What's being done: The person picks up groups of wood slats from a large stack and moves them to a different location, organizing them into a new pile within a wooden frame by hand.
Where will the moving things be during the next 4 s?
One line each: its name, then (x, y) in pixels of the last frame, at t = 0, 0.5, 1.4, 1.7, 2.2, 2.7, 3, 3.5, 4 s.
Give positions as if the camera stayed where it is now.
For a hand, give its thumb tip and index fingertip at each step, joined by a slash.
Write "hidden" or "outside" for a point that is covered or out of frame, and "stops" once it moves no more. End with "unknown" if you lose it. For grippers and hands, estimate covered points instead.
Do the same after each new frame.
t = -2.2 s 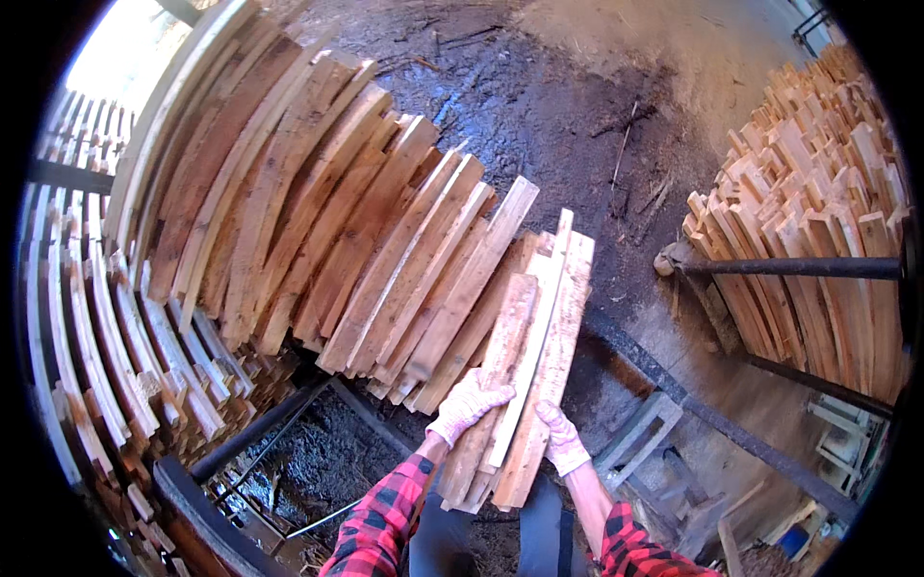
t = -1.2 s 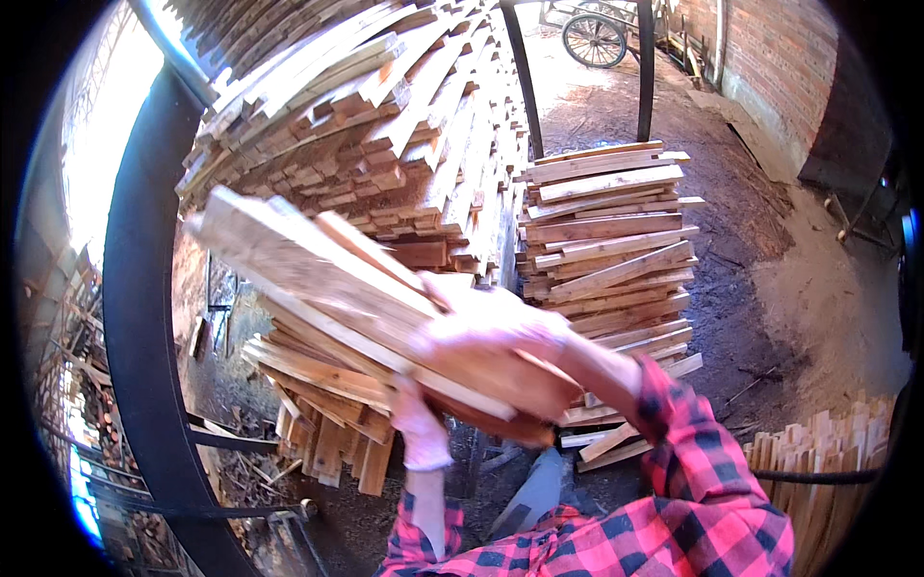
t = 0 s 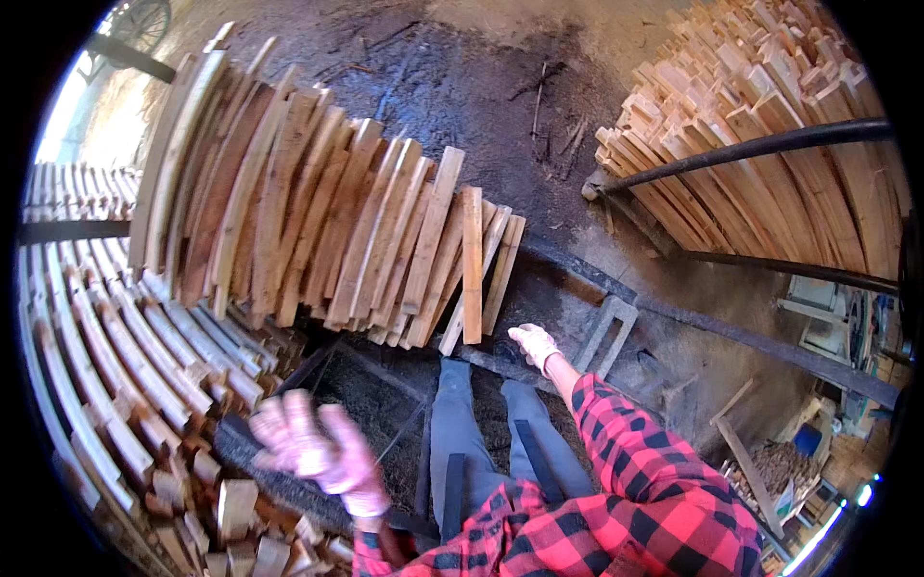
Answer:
bundle of wood slats: (479, 270) (482, 260) (487, 249) (424, 246) (408, 241) (440, 233) (420, 230) (447, 274) (323, 309)
left hand: (322, 409)/(292, 393) (484, 317)/(448, 303) (462, 326)/(445, 305) (330, 322)/(336, 325) (374, 315)/(362, 318) (407, 275)/(376, 275) (419, 264)/(386, 263) (444, 308)/(444, 307) (412, 414)/(365, 386)
right hand: (510, 333)/(516, 334) (489, 289)/(520, 280) (468, 289)/(474, 272) (416, 251)/(448, 249) (425, 255)/(421, 261) (465, 256)/(447, 266) (433, 272)/(425, 271) (462, 323)/(466, 300) (442, 426)/(402, 349)

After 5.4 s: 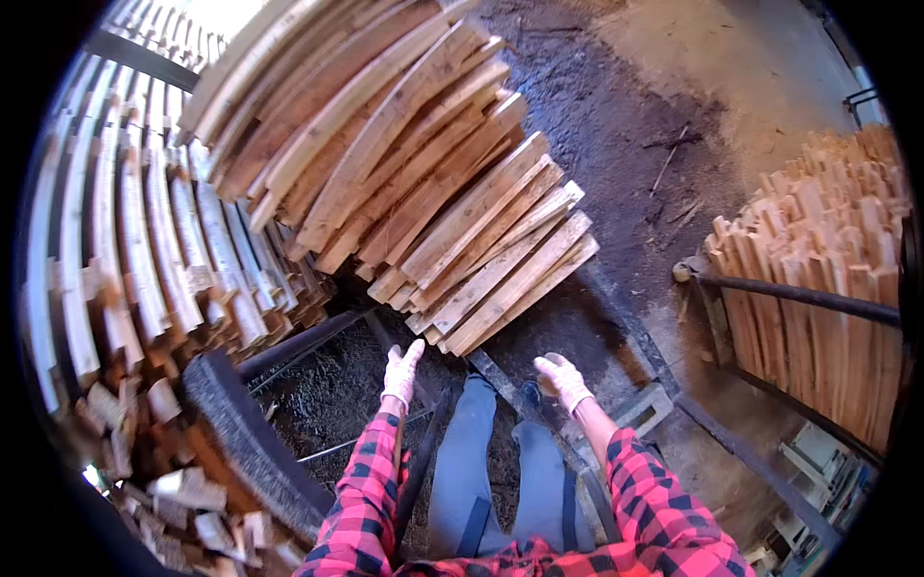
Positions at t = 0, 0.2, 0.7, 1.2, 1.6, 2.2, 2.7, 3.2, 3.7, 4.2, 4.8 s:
bundle of wood slats: (520, 286) (520, 286) (533, 290) (547, 293) (553, 383) (172, 435) (112, 466) hidden hidden hidden hidden
bundle of wood slats: (484, 224) (484, 224) (484, 224) (484, 224) (484, 224) (484, 224) (484, 224) (484, 224) (485, 225) (516, 244) (532, 250)
left hand: (421, 342)/(399, 344) (432, 305)/(407, 302) (479, 358)/(467, 358) (534, 314)/(517, 305) (559, 386)/(546, 398) outside/(282, 531) (101, 485)/(108, 484) (407, 345)/(340, 313) (382, 273)/(388, 271) (430, 332)/(436, 328) (522, 276)/(522, 267)
right hand: (535, 362)/(543, 357) (556, 313)/(548, 316) (548, 308)/(531, 310) (555, 313)/(540, 311) (584, 387)/(561, 381) outside/(235, 532) unknown

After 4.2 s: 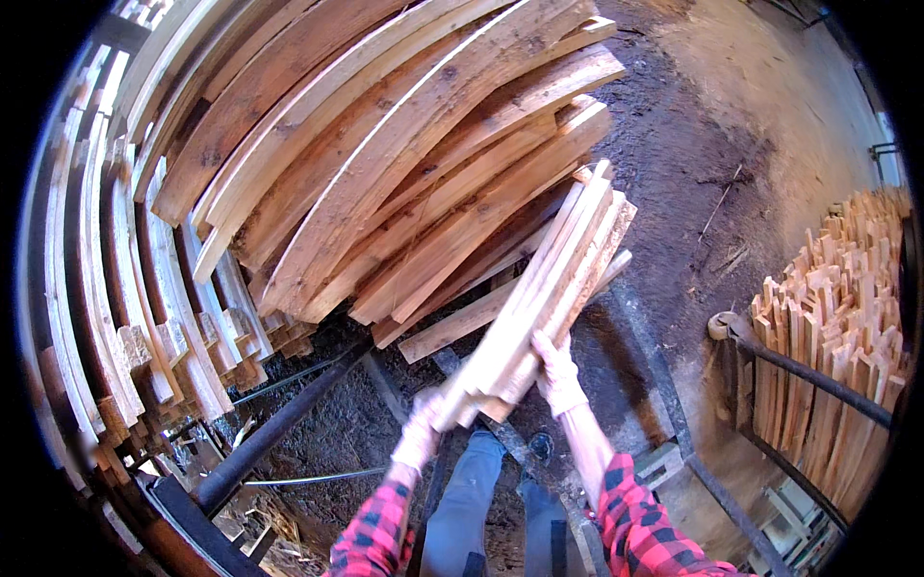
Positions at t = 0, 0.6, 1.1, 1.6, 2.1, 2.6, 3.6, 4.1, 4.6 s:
bundle of wood slats: (546, 293) (567, 300) (578, 457) outside hidden hidden hidden hidden hidden
bundle of wood slats: hidden hidden hidden hidden hidden hidden (557, 299) (571, 299) (625, 296)
left hand: (433, 400)/(440, 391) (560, 351)/(553, 328) (570, 470)/(573, 458) outside unknown
right hand: (536, 336)/(551, 316) (577, 349)/(567, 335) (602, 487)/(591, 448) unknown

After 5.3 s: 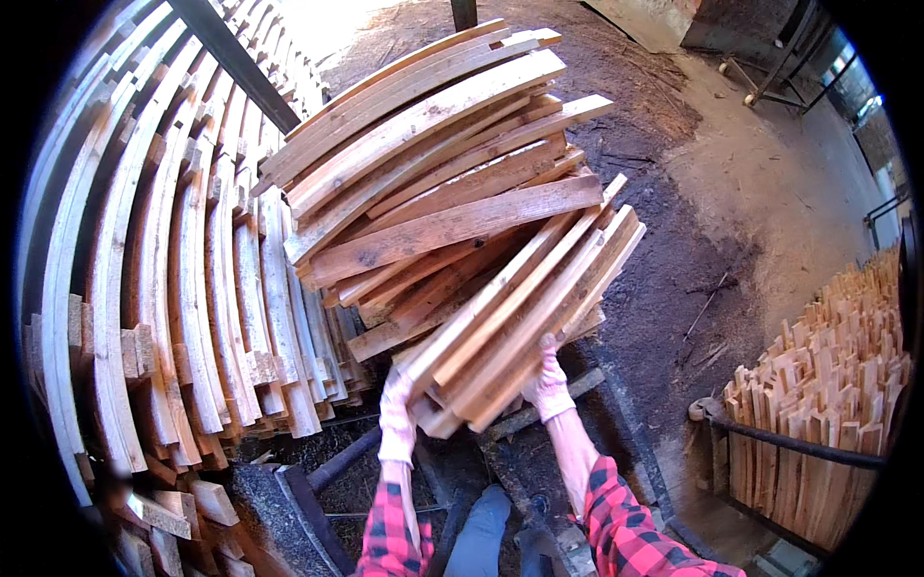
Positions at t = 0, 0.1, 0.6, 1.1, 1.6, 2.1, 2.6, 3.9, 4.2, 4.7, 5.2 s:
bundle of wood slats: (523, 310) (552, 321) (591, 366) (610, 497) hidden hidden hidden hidden hidden hidden hidden
bundle of wood slats: hidden hidden hidden hidden hidden hidden (601, 484) (555, 417) (574, 390) (555, 369) (574, 388)
left hand: (411, 373)/(414, 361) (435, 402)/(438, 392) (545, 414)/(539, 379) (568, 545)/(561, 488) unknown
right hand: (550, 344)/(543, 336) (584, 350)/(558, 343) (594, 409)/(567, 394) (626, 513)/(603, 482) unknown

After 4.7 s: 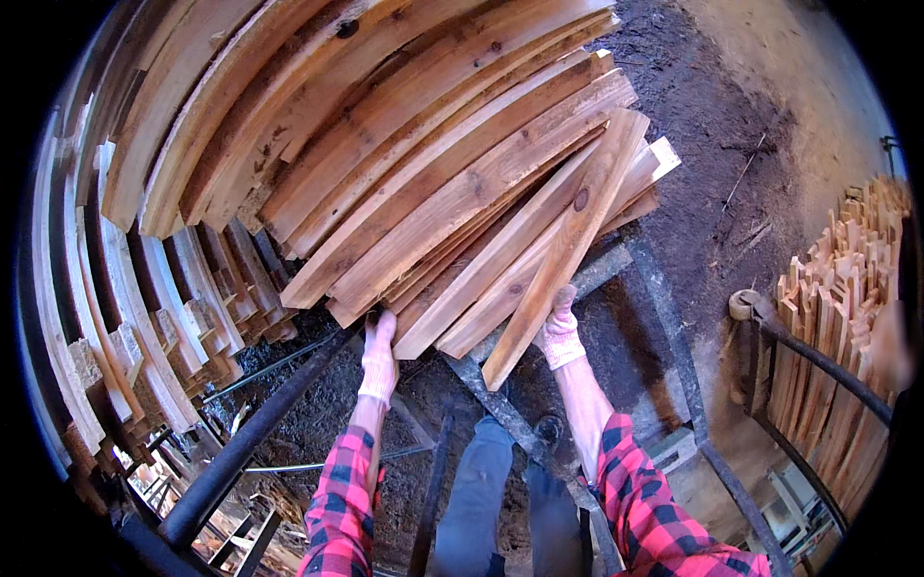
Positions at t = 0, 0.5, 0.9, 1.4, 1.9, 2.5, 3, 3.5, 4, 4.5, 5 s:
bundle of wood slats: (541, 252) (576, 278) (570, 261) (605, 460) hidden hidden hidden hidden hidden hidden hidden
bundle of wood slats: hidden hidden hidden hidden hidden hidden (477, 203) (477, 203) (477, 203) (484, 190) (518, 217)
left hand: (384, 320)/(377, 315) (436, 378)/(456, 363) (513, 300)/(518, 295) (583, 497)/(542, 468) unknown
right hand: (568, 291)/(529, 275) (638, 324)/(598, 309) (602, 318)/(579, 306) (622, 491)/(598, 461) unknown

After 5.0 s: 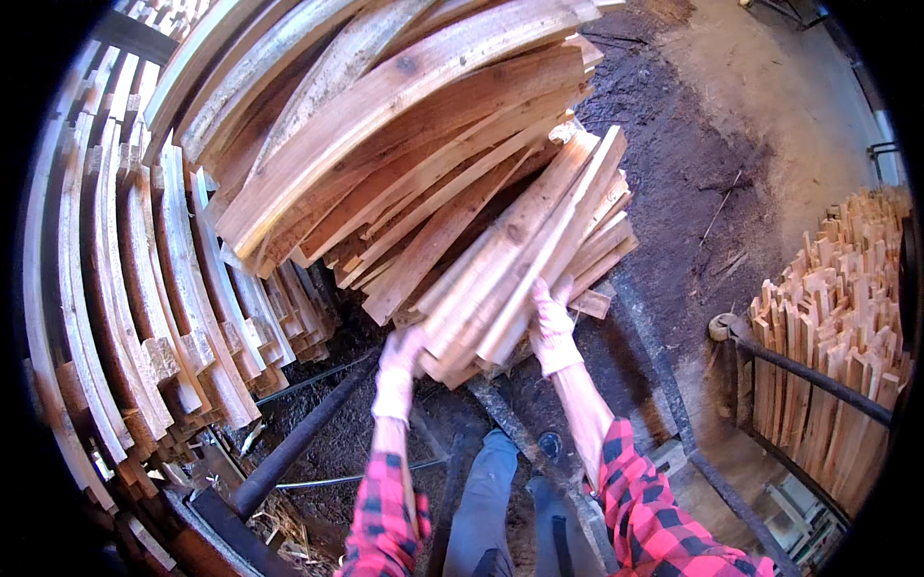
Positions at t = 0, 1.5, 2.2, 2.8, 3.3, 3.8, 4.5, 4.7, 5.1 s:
bundle of wood slats: (520, 260) (557, 455) hidden hidden hidden hidden hidden hidden hidden
left hand: (421, 336)/(409, 327) outside/(530, 536) unknown
right hand: (533, 282)/(561, 273) outside/(649, 541) unknown

